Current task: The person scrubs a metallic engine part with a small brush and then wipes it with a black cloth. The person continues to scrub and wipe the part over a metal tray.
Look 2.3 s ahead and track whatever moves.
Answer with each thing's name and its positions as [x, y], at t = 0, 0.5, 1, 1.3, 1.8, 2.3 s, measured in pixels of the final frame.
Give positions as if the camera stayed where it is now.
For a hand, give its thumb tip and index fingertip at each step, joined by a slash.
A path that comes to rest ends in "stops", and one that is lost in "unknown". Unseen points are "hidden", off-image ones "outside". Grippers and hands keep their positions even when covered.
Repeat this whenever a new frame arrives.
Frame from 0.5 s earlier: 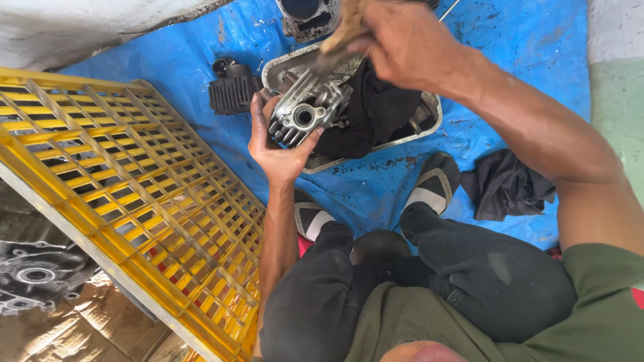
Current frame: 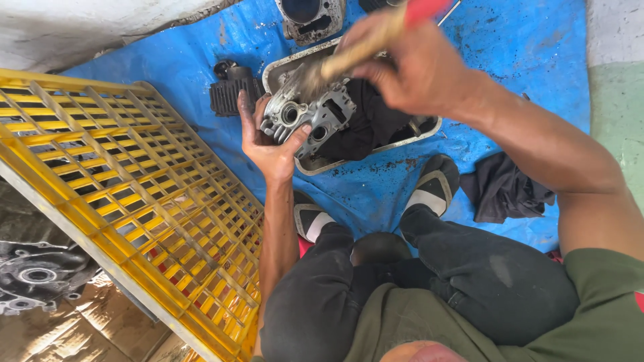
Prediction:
silver metal cylinder head: [307, 115] [308, 121] [317, 129] [309, 124] stops
wooden brush with red tip: [362, 46] [365, 24] [361, 56] [377, 30] [337, 80] [338, 89]
left hand: [310, 128]/[243, 91] [297, 133]/[240, 90] [287, 141]/[262, 84] [289, 143]/[250, 86] [304, 137]/[249, 85] [307, 137]/[253, 86]
right hand: [355, 66]/[343, 54] [375, 38]/[362, 30] [347, 67]/[341, 51] [378, 46]/[373, 27] [332, 113]/[329, 91] [335, 106]/[343, 93]

